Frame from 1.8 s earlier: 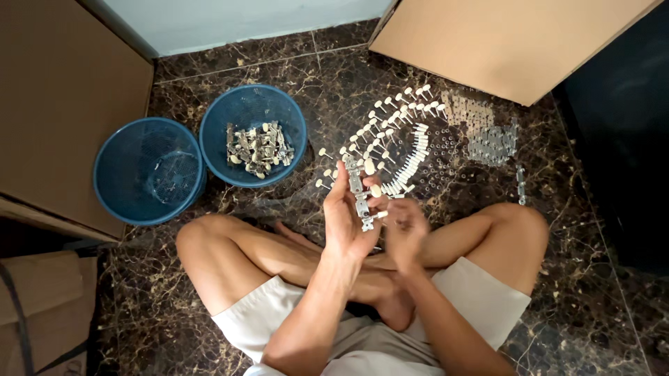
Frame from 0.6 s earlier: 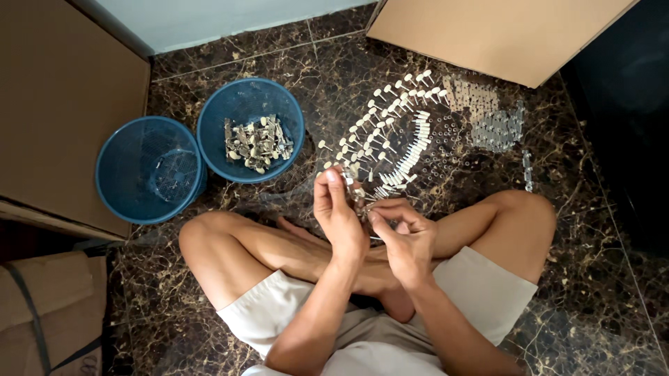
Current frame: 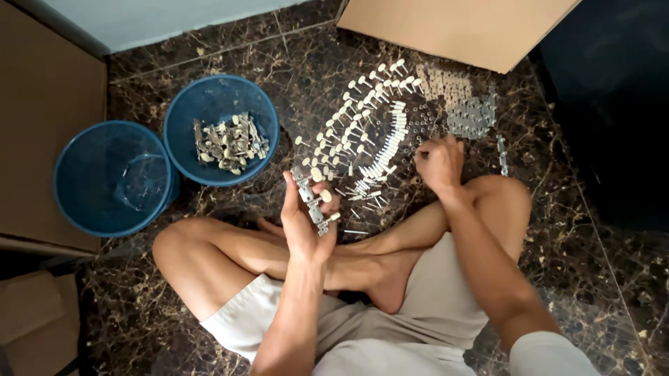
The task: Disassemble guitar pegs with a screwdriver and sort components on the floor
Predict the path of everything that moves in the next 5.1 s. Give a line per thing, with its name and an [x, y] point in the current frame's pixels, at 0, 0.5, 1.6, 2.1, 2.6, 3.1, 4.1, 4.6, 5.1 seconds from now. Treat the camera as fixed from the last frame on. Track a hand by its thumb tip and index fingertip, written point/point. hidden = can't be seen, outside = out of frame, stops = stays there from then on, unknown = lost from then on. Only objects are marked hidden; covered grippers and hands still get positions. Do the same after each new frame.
metal tuner mounting plate: [310, 203] [319, 198] [320, 201] [311, 212] [312, 210] [315, 212] [321, 218] [324, 221] [329, 219]
cream-knobbed tuning peg 1: [314, 175] [326, 174] [326, 175] [317, 187] [318, 186] [320, 187] [329, 197] [332, 200] [338, 199]
cream-knobbed tuning peg 2: [323, 196] [334, 197] [334, 199] [324, 210] [326, 208] [327, 209] [335, 218] [338, 221] [342, 220]
cream-knobbed tuning peg 3: [332, 217] [342, 220] [342, 222] [332, 231] [333, 230] [335, 231] [340, 237] [343, 240] [348, 239]
left hand: [284, 171]/[304, 171] [301, 168]/[316, 168] [305, 174]/[318, 174] [301, 184]/[310, 183] [301, 183]/[310, 180] [303, 185]/[312, 182] [304, 187]/[318, 194] [309, 190]/[325, 196] [313, 189]/[328, 195]
right hand: [418, 153]/[419, 154] [410, 152]/[414, 152] [433, 145]/[438, 143] [415, 161]/[418, 157] [416, 156]/[415, 155] [423, 152]/[422, 151] [394, 204]/[382, 196] [407, 186]/[408, 182] [399, 180]/[401, 175]

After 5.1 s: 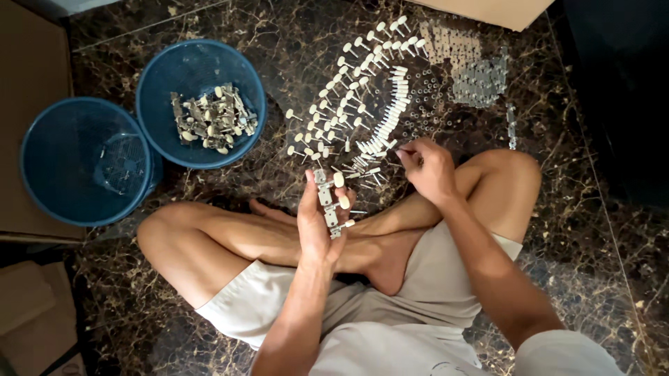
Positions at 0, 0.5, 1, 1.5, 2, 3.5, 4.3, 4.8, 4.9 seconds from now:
metal tuner mounting plate: [326, 203] [310, 201] [319, 225] [339, 233] [341, 239] [341, 231] [343, 223] [333, 229] [337, 235]
black-handled screwdriver: [352, 211] [365, 189] [377, 167] [450, 263] [406, 239] hidden [319, 207] stops
cream-knobbed tuning peg 1: [336, 181] [317, 177] [334, 200] [357, 206] [358, 204] [358, 203] [357, 197] [348, 210] [352, 217]
cream-knobbed tuning peg 2: [341, 203] [323, 201] hidden hidden hidden hidden hidden hidden hidden
cream-knobbed tuning peg 3: [347, 223] [330, 222] [341, 251] [363, 264] [363, 262] [364, 260] [359, 247] [348, 255] [351, 261]
left hand: [308, 171]/[325, 176] [293, 173]/[312, 177] [301, 193]/[318, 194] [317, 194]/[349, 195] [320, 195]/[353, 202] [322, 186]/[353, 196] [326, 181]/[352, 198] [331, 195]/[343, 205] [335, 199]/[346, 210]
right hand: [400, 154]/[402, 149] [334, 220]/[337, 210] [368, 176]/[376, 172] [447, 266]/[495, 253] [411, 251]/[447, 232] [349, 185]/[342, 174] [359, 198]/[360, 185] [360, 189]/[353, 190] [355, 196]/[351, 196]

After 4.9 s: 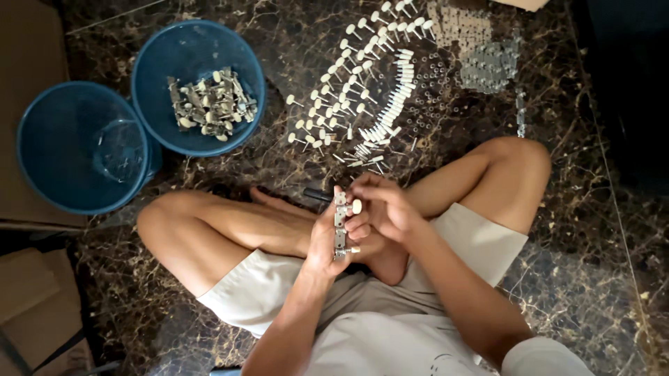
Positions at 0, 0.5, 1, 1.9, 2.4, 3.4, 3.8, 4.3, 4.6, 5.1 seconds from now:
metal tuner mounting plate: [340, 225] [351, 229] [346, 225] [347, 214] [352, 199] [331, 217] [335, 222] [341, 226] stops
cream-knobbed tuning peg 3: [353, 251] [361, 254] [356, 250] [355, 233] [353, 232] [348, 231] [356, 243] [362, 247] [360, 245] [354, 242]
small metal string post: hidden hidden [357, 194] [370, 160] [364, 176] [406, 139] [396, 132] hidden hidden hidden
left hand: [337, 188]/[349, 199] [349, 191]/[362, 206] [346, 189]/[359, 202] [359, 179]/[361, 175] [369, 176]/[365, 173] [347, 183]/[345, 183] [347, 194]/[353, 185] [352, 206]/[358, 195] [359, 209]/[361, 198] [363, 207]/[362, 200]
right hand: [358, 184]/[354, 185] [364, 189]/[355, 191] [353, 197]/[346, 194] [382, 135]/[367, 124] [373, 152]/[364, 131] [406, 139]/[407, 138] [400, 137]/[401, 134] [383, 179]/[386, 165] [369, 215]/[371, 208] [368, 205]/[369, 209]

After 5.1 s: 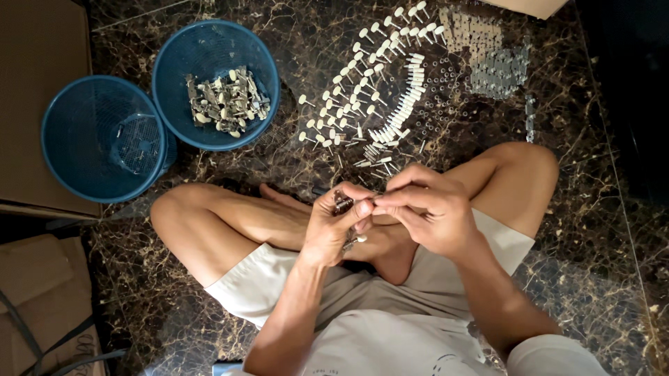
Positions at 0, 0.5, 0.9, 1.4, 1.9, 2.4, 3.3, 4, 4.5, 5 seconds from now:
metal tuner mounting plate: [347, 221] [349, 223] [354, 225] [358, 225] [356, 224] [359, 221] [336, 213] [322, 186] [334, 190] [339, 191]
cream-knobbed tuning peg 1: hidden hidden hidden hidden hidden hidden [342, 191] [333, 168] [350, 180] [354, 182]
cream-knobbed tuning peg 2: hidden hidden hidden hidden hidden hidden [348, 211] [336, 190] [345, 205] [348, 207]
cream-knobbed tuning peg 3: [360, 239] [359, 243] [370, 244] [374, 241] [370, 239] [372, 237] [353, 234] [336, 213] hidden hidden
left hand: [370, 205]/[369, 199] [375, 208]/[373, 206] [364, 191]/[368, 194] [365, 181]/[366, 189] [366, 178]/[368, 189] [372, 176]/[376, 182] [319, 180]/[350, 179] [308, 173]/[336, 162] [334, 191]/[344, 187] [336, 189]/[350, 187]
right hand: [376, 201]/[376, 204] [377, 202]/[385, 206] [372, 197]/[372, 198] [376, 190]/[374, 191] [380, 181]/[379, 176] [379, 181]/[382, 177] [469, 107]/[472, 105] [359, 178]/[355, 170] [350, 189]/[347, 172] [354, 188]/[353, 174]

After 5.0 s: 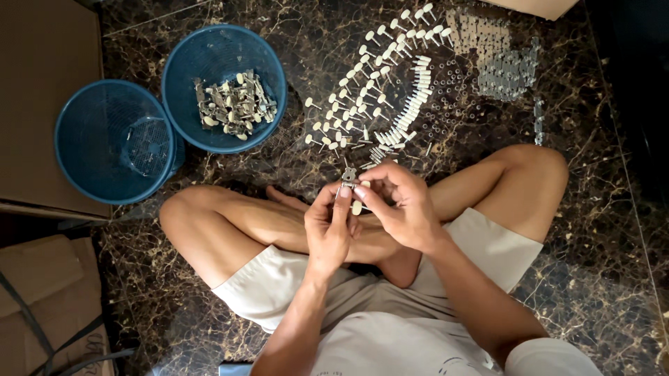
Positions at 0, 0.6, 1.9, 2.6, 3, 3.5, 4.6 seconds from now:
metal tuner mounting plate: [346, 192] [353, 193] [314, 178] [347, 173] [313, 176] [305, 176] [336, 159]
cream-knobbed tuning peg 1: [362, 184] [369, 186] [325, 121] [331, 83] stops
cream-knobbed tuning peg 2: [355, 208] [360, 209] [324, 189] [357, 182] [378, 115] [337, 88] [330, 91]
cream-knobbed tuning peg 3: hidden hidden [319, 212] [318, 209] [317, 208] [316, 207] [357, 185]
left hand: [344, 191]/[357, 188] [356, 190]/[366, 189] [315, 197]/[321, 178] [341, 185]/[352, 176] [312, 188]/[318, 183] [306, 191]/[310, 182] [345, 196]/[340, 166]
right hand: [362, 190]/[360, 175] [367, 190]/[366, 181] [324, 124]/[330, 126] [350, 186]/[349, 182] [381, 121]/[386, 113] [335, 77]/[339, 77] [357, 188]/[353, 183]

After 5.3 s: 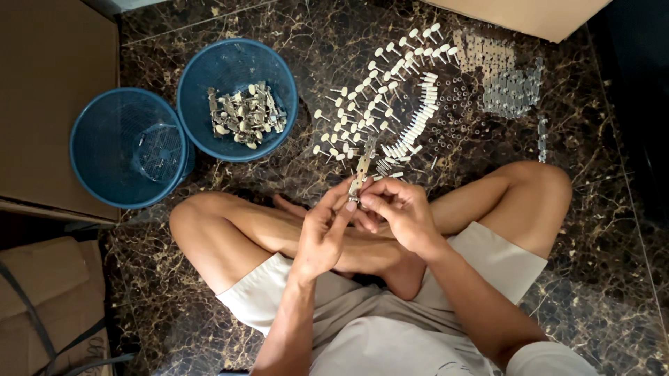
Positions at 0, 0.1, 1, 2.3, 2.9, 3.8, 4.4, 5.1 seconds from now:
metal tuner mounting plate: [362, 171] [363, 170] [362, 161] [322, 167] [335, 196] [550, 132] [536, 136] [536, 136]
cream-knobbed tuning peg 3: [363, 200] [364, 199] [366, 191] [349, 75] [336, 84] stops
left hand: [351, 204]/[357, 177] [353, 203]/[359, 176] [351, 199]/[359, 180] [323, 202]/[321, 193] [320, 203]/[330, 194] [334, 194]/[341, 187] [247, 138]/[249, 138] [255, 113]/[239, 116]
right hand: [365, 196]/[361, 200] [362, 196]/[360, 199] [359, 207]/[364, 188] [349, 71]/[352, 68] [349, 206]/[349, 200] [553, 139]/[555, 135] [501, 150]/[504, 155] [447, 177]/[449, 177]

